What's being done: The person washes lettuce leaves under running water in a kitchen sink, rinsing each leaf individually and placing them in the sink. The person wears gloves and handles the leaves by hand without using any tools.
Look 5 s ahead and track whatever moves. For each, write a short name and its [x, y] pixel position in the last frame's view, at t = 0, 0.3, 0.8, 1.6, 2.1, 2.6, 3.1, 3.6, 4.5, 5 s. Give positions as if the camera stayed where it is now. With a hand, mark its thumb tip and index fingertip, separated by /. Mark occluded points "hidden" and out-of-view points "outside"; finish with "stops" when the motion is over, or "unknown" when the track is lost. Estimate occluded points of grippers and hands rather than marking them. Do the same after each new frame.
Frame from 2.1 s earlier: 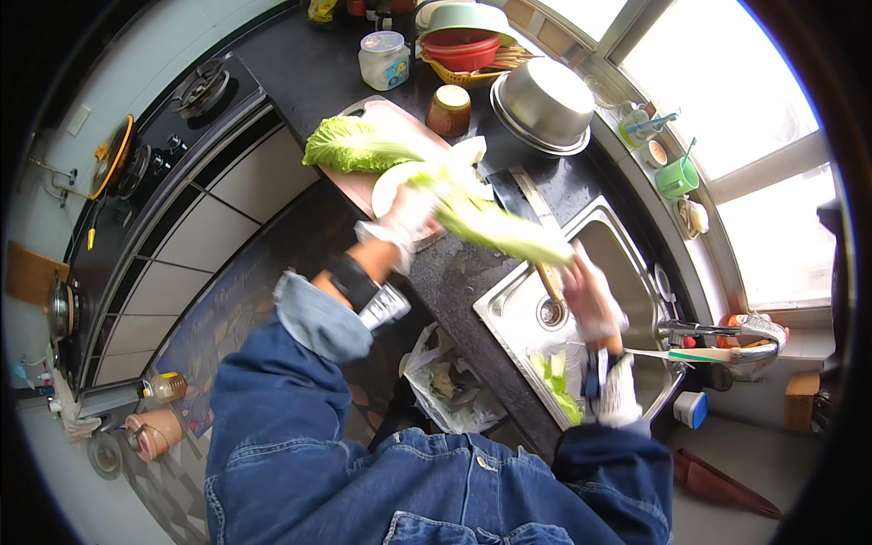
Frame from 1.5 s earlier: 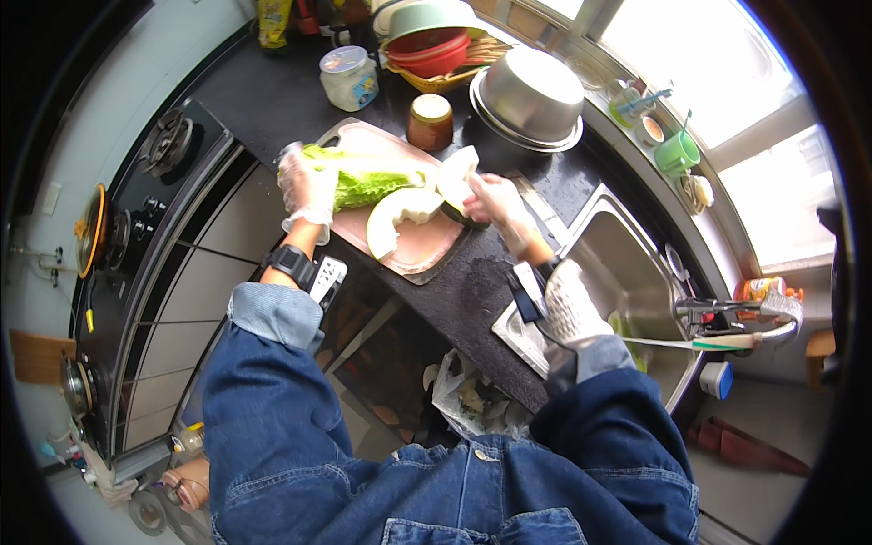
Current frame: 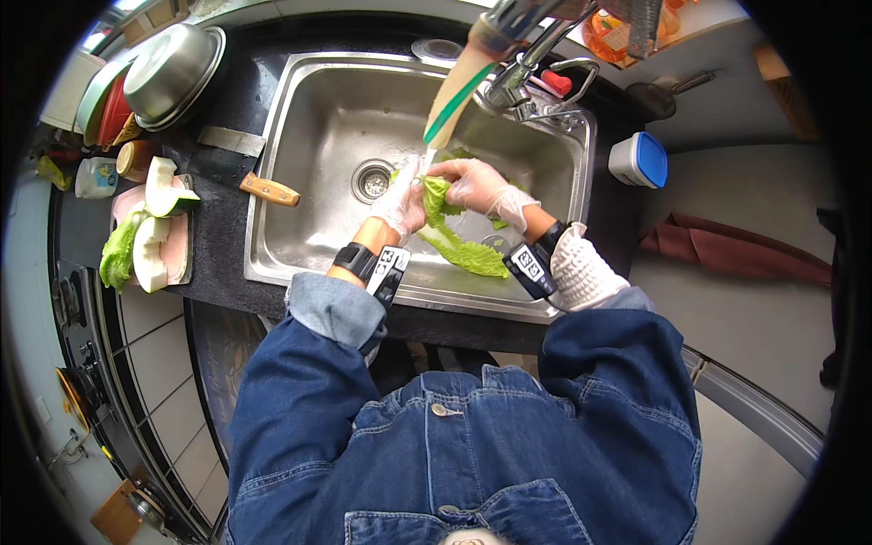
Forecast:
large romaine lettuce leaf: [466, 252] [466, 252] [447, 243] [424, 206] [406, 186] [422, 178] [425, 180] [432, 190] [410, 180] [406, 183]
small crumpled lettuce leaf: [433, 198] [433, 202] [404, 225] [407, 245] stops
left hand: [418, 156]/[447, 171] [423, 176]/[425, 164] [401, 213]/[402, 196] [415, 185]/[415, 169] [401, 183]/[396, 163] [405, 181]/[403, 177] [409, 174]/[407, 174] [424, 181]/[420, 181] [398, 177]/[393, 175] [392, 184]/[387, 179]
right hand: [444, 196]/[430, 180] [468, 208]/[463, 187] [483, 263]/[482, 257] [437, 217]/[441, 209] [416, 147]/[402, 147] [436, 159]/[424, 157] [443, 159]/[429, 157] [435, 172]/[441, 160] [464, 161]/[451, 178] [452, 169]/[451, 188]

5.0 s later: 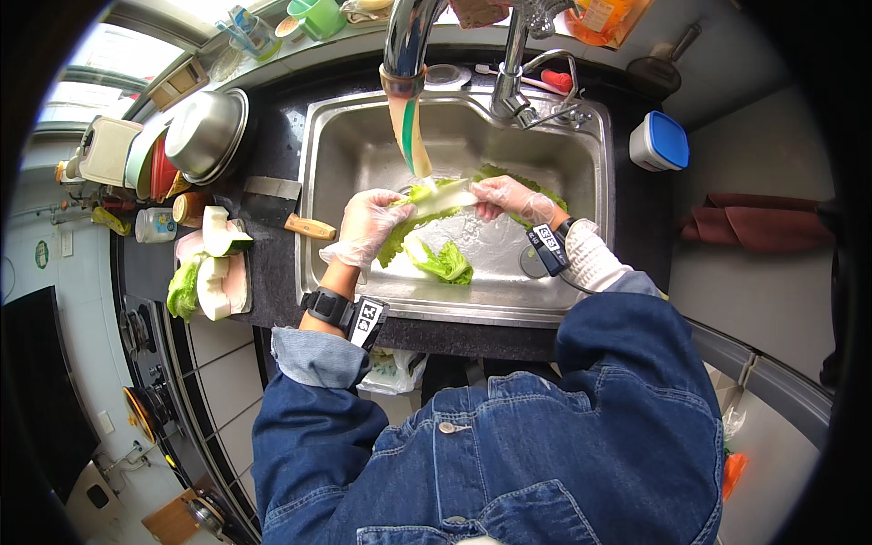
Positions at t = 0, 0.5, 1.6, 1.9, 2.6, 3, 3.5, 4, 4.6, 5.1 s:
large romaine lettuce leaf: [421, 208] [420, 221] [414, 213] [421, 218] [438, 197] [461, 178] [443, 208] [467, 193] [455, 160] [425, 201]
left hand: [412, 211]/[408, 206] [411, 220]/[407, 217] [403, 214]/[402, 211] [416, 216]/[410, 213] [418, 173]/[427, 186] [454, 228]/[435, 194] [404, 213]/[412, 206] [409, 210]/[410, 193] [398, 202]/[409, 203] [449, 220]/[441, 190]
right hand: [472, 187]/[476, 205] [490, 208]/[494, 209] [470, 207]/[473, 211] [483, 188]/[491, 190] [441, 173]/[430, 178] [469, 164]/[457, 162] [482, 173]/[472, 167] [518, 165]/[502, 159] [462, 155]/[450, 148] [429, 218]/[424, 183]

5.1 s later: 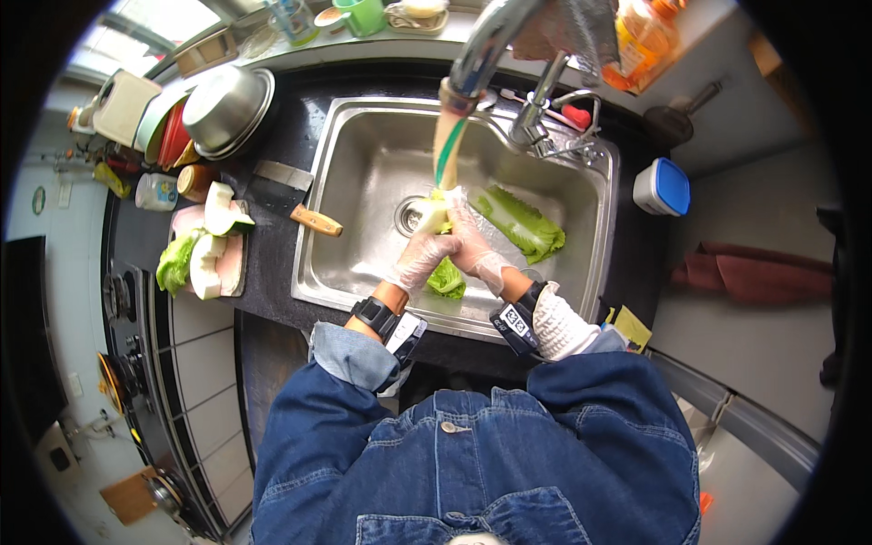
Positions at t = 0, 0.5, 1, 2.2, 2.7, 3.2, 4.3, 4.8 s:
large romaine lettuce leaf: [435, 213] [441, 202] [433, 218] [428, 201] [394, 211] [384, 211] [371, 203] [365, 187]
left hand: [457, 235]/[452, 205] [406, 194]/[419, 186] [365, 201]/[388, 191] [382, 188]/[383, 172] [355, 202]/[353, 182] [337, 204]/[337, 186] [326, 202]/[330, 180] [334, 190]/[337, 168]
right hand: [435, 229]/[435, 195] [491, 215]/[490, 212] [502, 219]/[484, 202] [518, 200]/[488, 195] [483, 212]/[469, 200] [479, 224]/[463, 197] [453, 212]/[448, 188] [450, 193]/[419, 210]

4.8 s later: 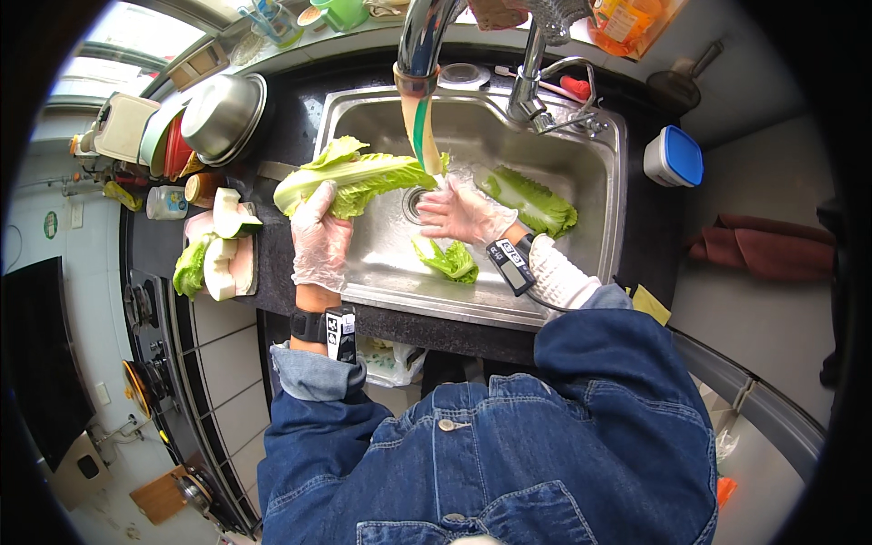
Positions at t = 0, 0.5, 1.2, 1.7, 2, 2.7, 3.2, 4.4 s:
large romaine lettuce leaf: [357, 178] [377, 201] [405, 226] [397, 232] [391, 234] [365, 219] [382, 233] [390, 191]
left hand: [325, 184]/[327, 163] [319, 208]/[323, 188] [344, 227]/[348, 208] [338, 233]/[343, 216] unknown
right hand: [450, 176]/[421, 196] [493, 169]/[447, 186] [483, 219]/[472, 217] [489, 199]/[471, 210] [463, 207]/[453, 208] [447, 195]/[434, 186] [467, 189]/[447, 194] [468, 183]/[454, 177]

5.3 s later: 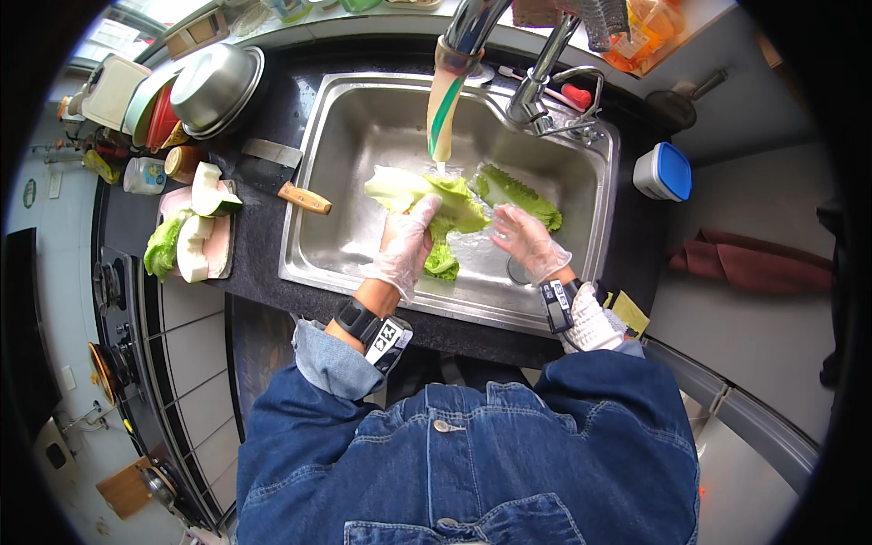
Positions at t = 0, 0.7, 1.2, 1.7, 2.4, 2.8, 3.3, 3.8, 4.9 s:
large romaine lettuce leaf: [429, 199] [385, 235] [371, 237] [336, 240] [326, 221] [227, 223] [127, 226] [178, 229] [166, 236]
small crumpled lettuce leaf: [440, 263] [440, 263] [440, 263] [440, 263] [440, 263] [440, 263] [440, 263] [440, 263] [441, 193]
left hand: [432, 197]/[433, 186] [392, 256]/[389, 233] [376, 273]/[376, 242] [334, 274]/[337, 246] [307, 234]/[313, 209] [251, 205]/[255, 186] [127, 240]/[122, 219] [180, 234]/[179, 213] [419, 181]/[435, 183]
right hand: [508, 207]/[498, 208] [449, 213]/[435, 216] [422, 209]/[387, 217] [424, 196]/[418, 217] [408, 194]/[387, 202] [431, 197]/[409, 205] [419, 219]/[409, 217] [438, 232]/[431, 230] [452, 213]/[443, 208]

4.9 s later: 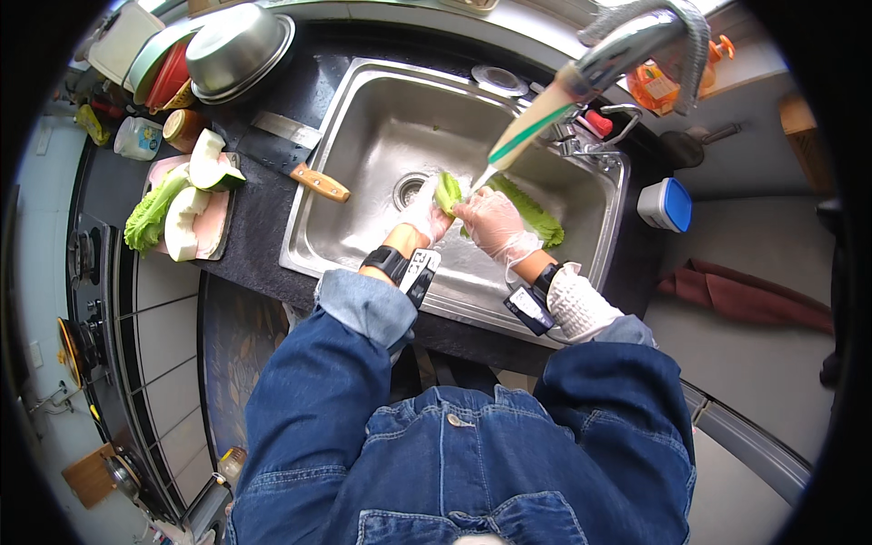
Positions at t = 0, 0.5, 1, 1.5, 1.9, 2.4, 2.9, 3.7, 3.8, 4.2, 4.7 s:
small crumpled lettuce leaf: [450, 196] [467, 197] [465, 196] [468, 205] [461, 210] [451, 205] [440, 199] [438, 208] [443, 211] [410, 209] [415, 202]
left hand: [435, 182]/[449, 186] [464, 184]/[463, 181] [463, 196]/[459, 186] [456, 198]/[464, 199] [475, 217]/[474, 200] [459, 219]/[458, 195] [449, 194]/[452, 182] [451, 197]/[444, 190] [450, 195]/[444, 194] [432, 192]/[432, 198] [437, 196]/[433, 186]
right hand: [469, 218]/[461, 212] [483, 222]/[486, 208] [479, 221]/[481, 211] [506, 236]/[509, 224] [516, 247]/[514, 223] [517, 223]/[506, 208] [496, 210]/[485, 206] [473, 218]/[490, 224] [474, 218]/[490, 226] [500, 209]/[510, 213] [512, 206]/[503, 205]

